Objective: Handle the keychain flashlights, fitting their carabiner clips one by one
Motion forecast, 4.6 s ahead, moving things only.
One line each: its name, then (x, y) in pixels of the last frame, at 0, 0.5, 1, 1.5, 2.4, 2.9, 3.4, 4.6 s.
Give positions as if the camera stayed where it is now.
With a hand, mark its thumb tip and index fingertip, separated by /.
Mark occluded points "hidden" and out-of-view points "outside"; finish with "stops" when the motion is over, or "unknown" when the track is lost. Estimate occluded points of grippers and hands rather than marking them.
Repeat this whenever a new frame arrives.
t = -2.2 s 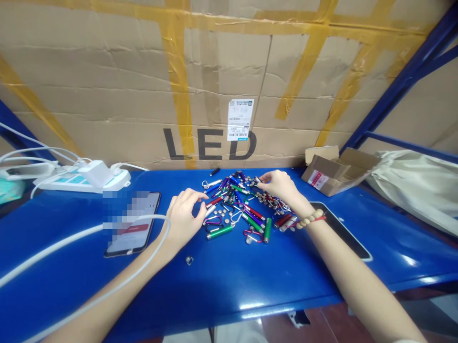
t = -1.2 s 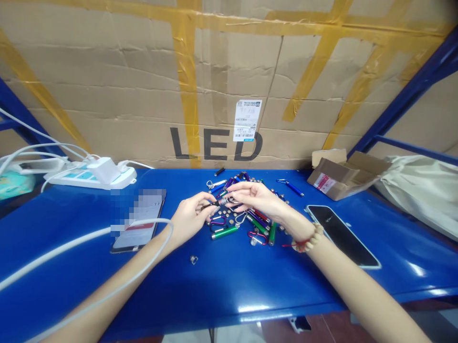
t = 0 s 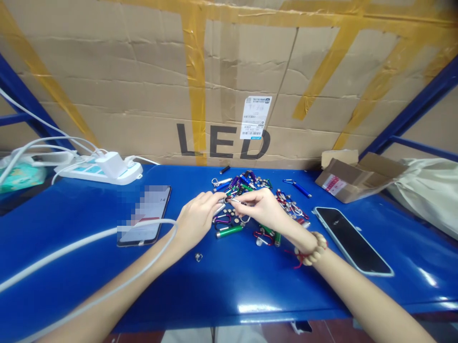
black carabiner clip: (229, 199) (223, 198) (221, 201) (224, 200) (228, 199) (244, 181) hidden hidden
left hand: (218, 202)/(225, 199) (220, 201)/(223, 194) (221, 197)/(214, 212) (221, 201)/(218, 214) (226, 205)/(223, 213) (231, 209)/(231, 213) (224, 206)/(226, 203) (225, 204)/(228, 203)
right hand: (230, 204)/(227, 208) (231, 198)/(221, 194) (227, 209)/(217, 197) (228, 210)/(225, 206) (232, 202)/(227, 196) (249, 188)/(245, 189) (227, 197)/(224, 198) (228, 199)/(224, 194)

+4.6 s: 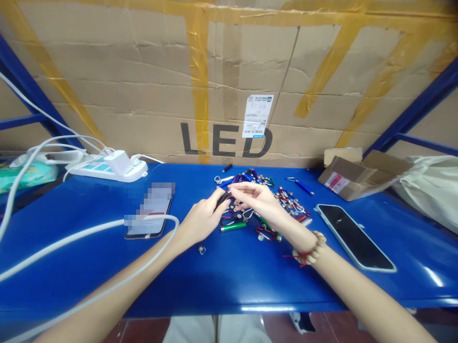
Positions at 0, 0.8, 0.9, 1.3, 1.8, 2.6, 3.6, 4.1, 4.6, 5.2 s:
black keychain flashlight: (223, 198) (221, 200) (220, 199) (215, 199) (212, 203) (208, 209) stops
green keychain flashlight: hidden hidden hidden hidden hidden (254, 187) (255, 186) (230, 191) (214, 175) (214, 181)
left hand: (228, 200)/(231, 199) (223, 203)/(224, 195) (222, 201)/(224, 194) (217, 200)/(218, 197) (216, 204)/(214, 201) (214, 193)/(214, 190) (226, 186)/(222, 181) (231, 184)/(236, 186) (220, 174)/(225, 179) (228, 179)/(221, 181)
right hand: (231, 193)/(227, 190) (236, 186)/(237, 186) (236, 187)/(237, 187) (242, 187)/(242, 189) (258, 189)/(256, 190) (271, 170)/(266, 169) (261, 188)/(262, 190) (232, 199)/(230, 192) (234, 196)/(230, 194) (231, 199)/(231, 198)

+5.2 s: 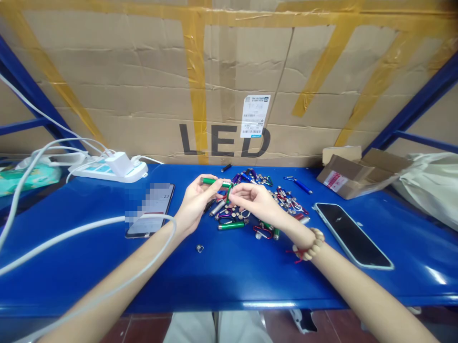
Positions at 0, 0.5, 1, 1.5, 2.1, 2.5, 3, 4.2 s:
green keychain flashlight: (210, 181) (223, 187) (216, 194) (218, 196) (223, 198) (225, 198) (239, 207) (228, 199)
green carabiner clip: (227, 188) (231, 187) (230, 187) (230, 195) (231, 197) (231, 187) (244, 176) hidden
left hand: (224, 178)/(217, 180) (231, 189)/(230, 186) (229, 192)/(227, 188) (231, 191)/(226, 204) (231, 194)/(224, 209) (236, 200)/(232, 207) (242, 207)/(241, 214) (232, 199)/(236, 197)
right hand: (228, 198)/(228, 197) (234, 188)/(230, 184) (234, 189)/(233, 188) (228, 201)/(224, 193) (232, 198)/(227, 199) (237, 192)/(227, 185) (248, 182)/(243, 177) (235, 191)/(232, 198)

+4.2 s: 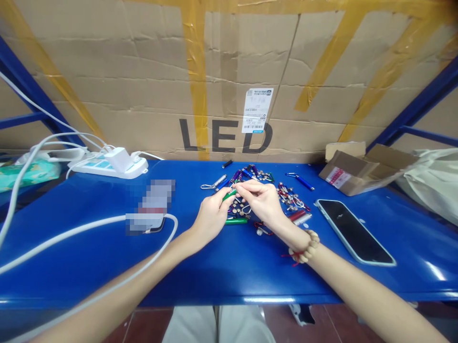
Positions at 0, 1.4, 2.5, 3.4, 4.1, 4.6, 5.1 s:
green keychain flashlight: (230, 194) (220, 194) hidden hidden hidden hidden hidden
silver keychain flashlight: (219, 181) (219, 181) (220, 182) (225, 186) (236, 190) (228, 187) (230, 184)
silver carabiner clip: (206, 187) hidden hidden (233, 191) (253, 170) (243, 178) hidden
left hand: (234, 195)/(238, 193) (221, 196)/(225, 194) (213, 190)/(215, 185) (229, 182)/(229, 182) (235, 193)/(236, 196) (226, 188)/(226, 190) (232, 184)/(231, 190)
right hand: (236, 187)/(233, 194) (236, 185)/(235, 186) (238, 185)/(236, 187) (228, 198)/(227, 191) (244, 173)/(236, 177) (247, 171)/(238, 173) (235, 185)/(227, 182)

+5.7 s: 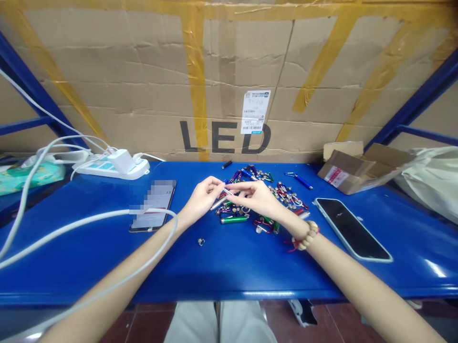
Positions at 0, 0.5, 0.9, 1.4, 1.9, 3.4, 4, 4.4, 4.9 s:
silver carabiner clip: hidden hidden hidden hidden hidden (237, 183) (231, 191) stops
left hand: (227, 184)/(224, 188) (227, 184)/(221, 196) (226, 183)/(222, 196) (226, 188)/(220, 200) (229, 191)/(225, 201) (230, 187)/(228, 193) (227, 184)/(226, 194) (226, 186)/(225, 199) (227, 185)/(223, 201)
right hand: (227, 199)/(223, 189) (230, 191)/(225, 187) (228, 196)/(224, 188) (228, 196)/(222, 196) (230, 200)/(235, 208) (233, 188)/(234, 185) (227, 198)/(224, 183) (230, 195)/(224, 188) (230, 196)/(226, 197)

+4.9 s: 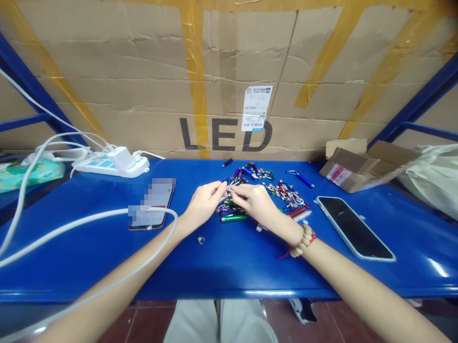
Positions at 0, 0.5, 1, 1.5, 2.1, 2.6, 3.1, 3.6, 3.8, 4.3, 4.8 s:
silver keychain flashlight: (228, 189) hidden hidden hidden (229, 187) (232, 201) (224, 189) (227, 186) (229, 189) (231, 193) (228, 185)
silver carabiner clip: (232, 189) hidden hidden hidden (235, 180) (239, 176) hidden hidden hidden hidden hidden
left hand: (227, 183)/(223, 199) (225, 184)/(225, 193) (225, 189)/(224, 197) (228, 187)/(228, 195) (231, 188)/(235, 188) (236, 202)/(237, 201) (229, 188)/(230, 188) (225, 190)/(226, 190) (228, 192)/(226, 193) (229, 197)/(228, 194) (231, 187)/(232, 195)
right hand: (231, 194)/(226, 195) (230, 193)/(225, 181) (230, 198)/(226, 192) (231, 193)/(229, 192) (236, 185)/(232, 184) (241, 180)/(237, 180) (238, 183)/(235, 181) (231, 184)/(226, 184) (231, 185)/(229, 186) (231, 190)/(229, 188) (231, 183)/(228, 183)

